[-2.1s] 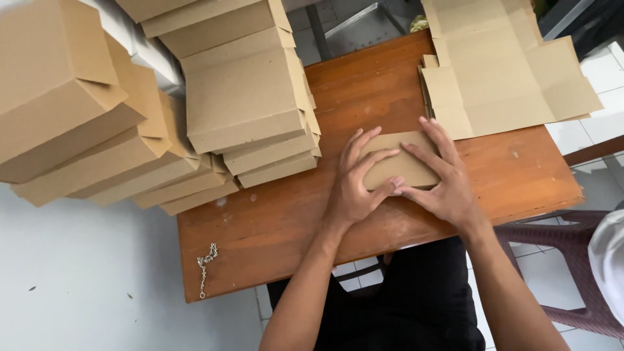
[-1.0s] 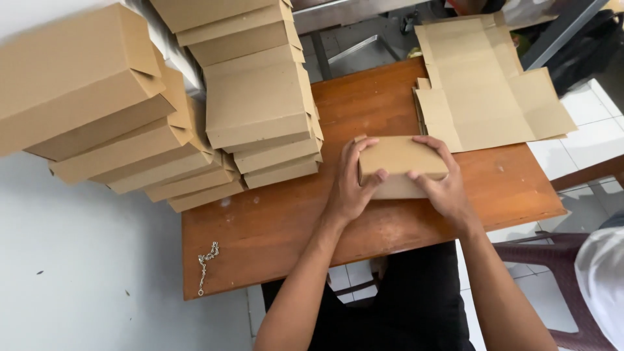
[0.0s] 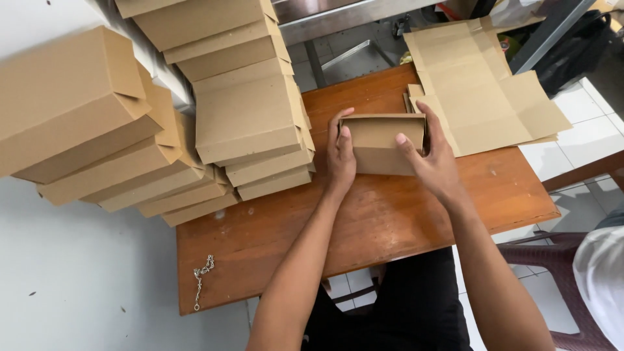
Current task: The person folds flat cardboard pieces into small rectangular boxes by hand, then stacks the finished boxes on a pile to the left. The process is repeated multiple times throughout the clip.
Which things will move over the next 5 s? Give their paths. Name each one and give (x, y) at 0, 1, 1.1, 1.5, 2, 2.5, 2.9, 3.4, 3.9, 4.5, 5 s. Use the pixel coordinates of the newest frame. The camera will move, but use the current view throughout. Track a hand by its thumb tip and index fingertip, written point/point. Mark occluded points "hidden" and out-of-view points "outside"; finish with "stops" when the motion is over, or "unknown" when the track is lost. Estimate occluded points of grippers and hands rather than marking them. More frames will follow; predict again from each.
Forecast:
small folded brown cardboard box: (383, 144) (387, 125) (386, 124) (387, 119) (384, 118) (395, 123) (388, 116) (397, 111) (387, 119) (381, 124) (400, 128)
left hand: (345, 129)/(353, 112) (369, 118)/(350, 92) (367, 119)/(346, 91) (365, 115)/(349, 86) (353, 115)/(346, 87) (384, 145)/(366, 102) (349, 119)/(352, 104) (348, 118)/(372, 116) (352, 123)/(346, 99) (341, 117)/(345, 101) (337, 116)/(354, 102)
right hand: (401, 132)/(421, 99) (415, 113)/(413, 106) (415, 111)/(412, 104) (423, 88)/(413, 88) (414, 100)/(410, 86) (424, 99)/(414, 113) (445, 107)/(424, 71) (432, 100)/(432, 73) (420, 93)/(410, 79) (399, 129)/(400, 86) (426, 155)/(421, 111)

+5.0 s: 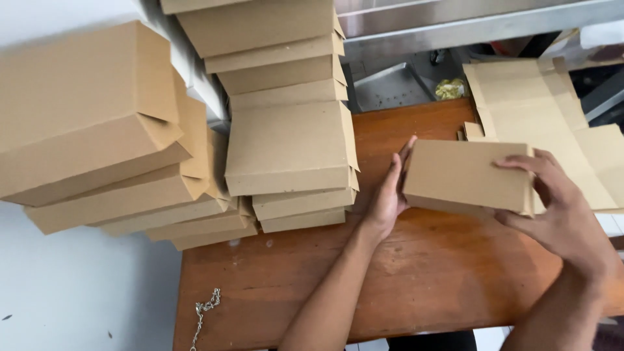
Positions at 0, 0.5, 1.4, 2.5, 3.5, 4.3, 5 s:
small folded brown cardboard box: (468, 177) (359, 110) (273, 110) stops
flat die-cut cardboard box blank: (541, 127) (541, 127) (541, 127) (541, 127) (483, 159) (480, 156) (479, 156)
left hand: (394, 153)/(411, 136) (398, 172)/(420, 168) (402, 161)/(423, 162) (409, 165)/(431, 167) (422, 194)/(411, 187) (418, 193)/(425, 161) (413, 184)/(418, 175)
right hand: (498, 215)/(501, 163) (399, 163)/(420, 82) (308, 172)/(323, 71) (514, 206)/(511, 196) (552, 235)/(587, 220) (519, 229)/(546, 206) (494, 230)/(493, 218)

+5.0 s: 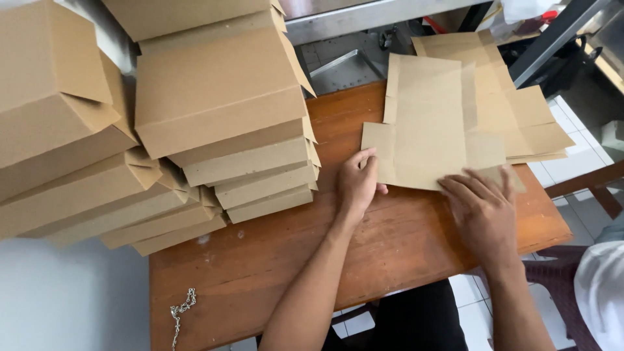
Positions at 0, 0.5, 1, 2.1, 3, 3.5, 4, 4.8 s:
flat die-cut cardboard box blank: (429, 127) (439, 131) (442, 129) (441, 137) (442, 138) (438, 139) (436, 140) (421, 192)
left hand: (371, 157)/(376, 149) (382, 149)/(375, 136) (401, 176)/(401, 149) (390, 163)/(381, 140) (416, 184)/(419, 156) (411, 179)/(407, 136) (419, 185)/(426, 157) (396, 175)/(402, 169)
right hand: (447, 189)/(444, 178) (449, 160)/(451, 140) (441, 166)/(434, 144) (430, 215)/(433, 203) (452, 182)/(449, 171) (467, 199)/(474, 178) (450, 184)/(457, 164) (431, 294)/(419, 243)

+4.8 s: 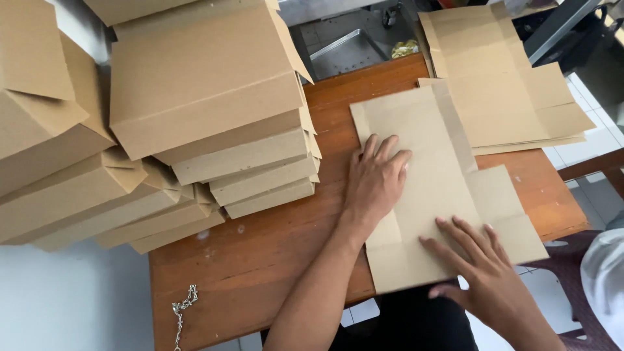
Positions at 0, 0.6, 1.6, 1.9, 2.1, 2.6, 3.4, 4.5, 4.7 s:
flat die-cut cardboard box blank: (429, 185) (442, 157) (436, 144) (446, 155) (464, 175) (446, 183) (467, 202) (455, 202) (455, 197)
left hand: (401, 165)/(408, 158) (400, 166)/(398, 168) (377, 139)/(384, 134) (391, 140)/(434, 148) (435, 168)/(461, 210) (424, 177)/(425, 177) (395, 140)/(403, 117) (448, 200)/(463, 191) (434, 226)/(458, 211)
right hand: (438, 290)/(426, 238) (537, 175)/(526, 156) (436, 202)/(435, 169) (501, 193)/(520, 165) (510, 203)/(500, 182) (522, 229)/(534, 207) (524, 249)/(531, 231) (448, 231)/(458, 234) (455, 233)/(442, 239)

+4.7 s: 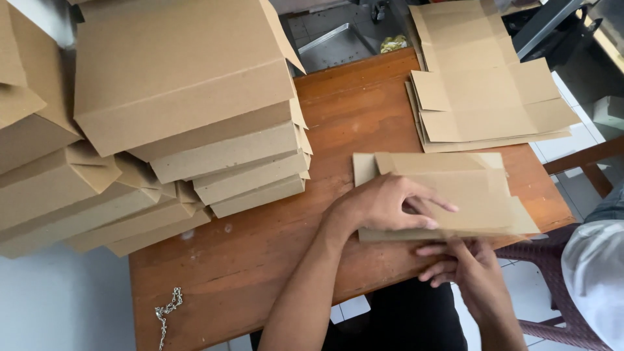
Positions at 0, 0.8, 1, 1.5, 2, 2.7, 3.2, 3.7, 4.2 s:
flat die-cut cardboard box blank: (449, 195) (446, 194) (441, 195) (449, 186) (436, 185) (426, 212) (427, 215) (433, 205) (445, 174)
left hand: (428, 225)/(452, 210) (414, 164)/(424, 150) (403, 157)/(416, 144) (391, 138)/(409, 128) (387, 158)/(380, 140) (370, 146)/(394, 154) (362, 165)/(403, 165) (399, 152)/(359, 162) (383, 134)/(384, 124)
right hand: (448, 231)/(435, 237) (498, 235)/(504, 223) (518, 218)/(540, 175) (523, 144)/(531, 166) (462, 154)/(461, 134) (470, 173)/(451, 171) (484, 178)/(450, 176) (481, 162)/(477, 162) (493, 156)/(494, 162)

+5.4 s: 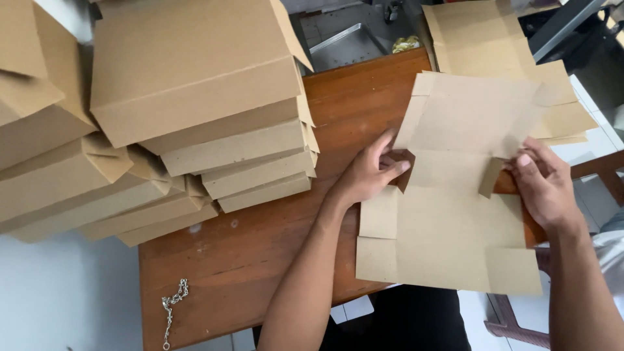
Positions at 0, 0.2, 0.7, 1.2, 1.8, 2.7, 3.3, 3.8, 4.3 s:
flat die-cut cardboard box blank: (450, 187) (450, 193) (443, 196) (444, 199) (434, 217) (431, 203) (430, 206) (427, 213) (427, 205)
left hand: (407, 162)/(403, 132) (412, 150)/(396, 129) (391, 157)/(404, 124) (403, 140)/(407, 145) (412, 158)/(398, 130) (384, 128)/(381, 92) (386, 115)/(380, 98) (386, 120)/(387, 123) (390, 117)/(386, 114)
right hand: (523, 160)/(516, 142) (508, 161)/(517, 178) (517, 149)/(509, 171) (493, 153)/(493, 145) (475, 159)/(476, 151) (469, 110)/(467, 86) (464, 109)/(455, 100) (454, 116)/(454, 121) (457, 109)/(459, 111)

